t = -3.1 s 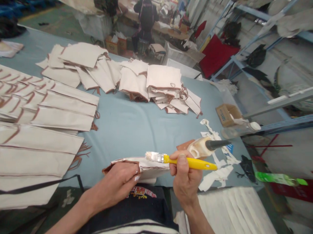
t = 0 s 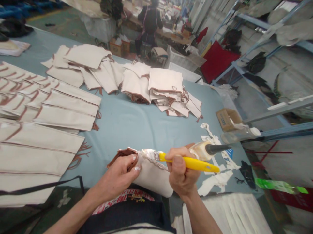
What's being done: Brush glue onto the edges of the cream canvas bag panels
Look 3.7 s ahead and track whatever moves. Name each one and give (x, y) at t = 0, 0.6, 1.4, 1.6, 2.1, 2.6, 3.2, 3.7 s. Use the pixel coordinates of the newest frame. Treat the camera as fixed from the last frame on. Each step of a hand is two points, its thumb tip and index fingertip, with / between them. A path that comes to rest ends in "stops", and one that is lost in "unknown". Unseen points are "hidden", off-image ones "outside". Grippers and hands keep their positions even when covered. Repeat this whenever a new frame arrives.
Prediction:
yellow-handled glue brush: (182, 161) (176, 156) (174, 167) (176, 173) (167, 169) (189, 160) (186, 163) (172, 158)
bundle of brown-trimmed cream canvas panels: (144, 172) (135, 168) (135, 170) (138, 172) (138, 178) (136, 178) (127, 143) (123, 150)
left hand: (141, 166)/(138, 175) (132, 169)/(135, 178) (135, 168)/(132, 177) (137, 169)/(130, 178) (137, 180)/(134, 189) (125, 168)/(118, 174) (112, 166)/(115, 157) (107, 155)/(105, 153)
right hand: (167, 154)/(158, 157) (174, 148)/(166, 155) (170, 163)/(160, 169) (168, 165)/(160, 172) (162, 163)/(154, 170) (195, 151)/(189, 158) (193, 154)/(186, 160) (177, 150)/(172, 155)

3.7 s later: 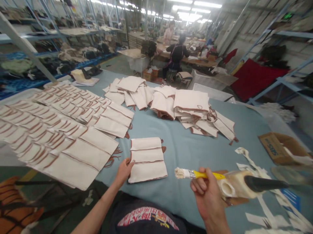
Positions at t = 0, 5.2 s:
bundle of brown-trimmed cream canvas panels: (147, 159) (121, 119)
bundle of brown-trimmed cream canvas panels: (163, 105) (161, 143)
left hand: (134, 160)/(133, 158) (149, 150)/(148, 152)

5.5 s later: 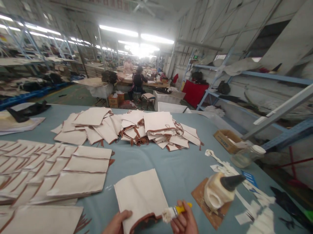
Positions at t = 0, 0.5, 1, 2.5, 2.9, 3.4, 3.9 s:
yellow-handled glue brush: (176, 211) (190, 210) (188, 219) outside (201, 205) (180, 227) outside
bundle of brown-trimmed cream canvas panels: (141, 198) (144, 206) (154, 208) outside outside (148, 221) outside
left hand: (134, 210)/(135, 209) (142, 220)/(144, 215) (150, 222)/(150, 214) (136, 215)/(134, 195) (152, 226)/(149, 225) (157, 222)/(152, 213) outside
right hand: (183, 201)/(178, 206) (196, 203)/(188, 206) (181, 220)/(176, 214) outside (185, 214)/(183, 212) outside/(162, 227) outside

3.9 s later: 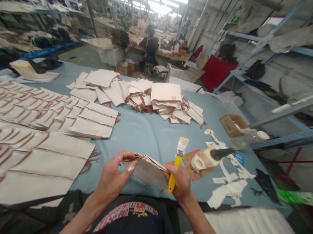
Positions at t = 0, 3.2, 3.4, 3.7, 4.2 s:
yellow-handled glue brush: (177, 165) (207, 170) (205, 173) (212, 173) (217, 177)
bundle of brown-trimmed cream canvas panels: (149, 171) (154, 162) (154, 162) (155, 162) (158, 164)
left hand: (134, 161)/(134, 157) (154, 160)/(149, 166) (155, 160)/(151, 164) (155, 158)/(153, 161) (149, 156)/(149, 164)
right hand: (165, 170)/(162, 169) (205, 168)/(204, 167) (203, 172)/(202, 169) (211, 171)/(209, 169) (220, 169)/(219, 175)

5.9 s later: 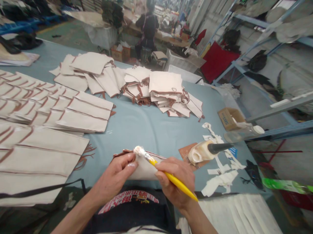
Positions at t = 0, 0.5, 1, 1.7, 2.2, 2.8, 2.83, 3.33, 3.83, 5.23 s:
yellow-handled glue brush: (165, 173) (175, 164) (177, 162) (185, 161) (178, 161) (174, 158) (171, 160) (166, 162) (176, 160) (170, 155)
bundle of brown-trimmed cream canvas panels: (144, 167) (150, 170) (152, 172) (137, 158) (138, 156) (137, 158) (137, 158) (137, 158) (138, 161) (130, 157)
left hand: (141, 161)/(146, 165) (141, 164)/(148, 160) (140, 163)/(147, 161) (135, 166)/(143, 172) (133, 169)/(141, 177) (135, 169)/(142, 177) (135, 169)/(141, 178) (135, 170)/(140, 179) (135, 173)/(146, 176) (129, 161)/(130, 161)
right hand: (161, 171)/(157, 169) (171, 164)/(166, 163) (177, 162)/(170, 161) (191, 153)/(183, 158) (177, 148)/(173, 162) (173, 146)/(172, 160) (172, 147)/(172, 161) (168, 147)/(167, 160) (182, 146)/(176, 157) (179, 150)/(165, 154)

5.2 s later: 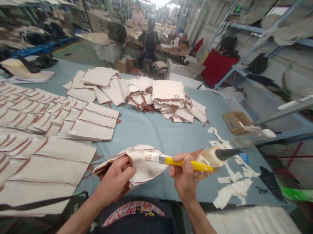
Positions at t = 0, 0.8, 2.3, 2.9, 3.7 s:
yellow-handled glue brush: (178, 162) (172, 153) (189, 170) (176, 165) (164, 151)
bundle of brown-trimmed cream canvas panels: (138, 165) (144, 167) (148, 172) (145, 175) (141, 174)
left hand: (138, 169)/(139, 169) (139, 177)/(142, 179) (140, 181)/(142, 186) (140, 181)/(144, 187) (141, 182)/(145, 189)
right hand: (187, 157)/(173, 162) (176, 148)/(164, 155) (185, 164)/(174, 167) (176, 161)/(164, 162) (163, 150)/(158, 148)

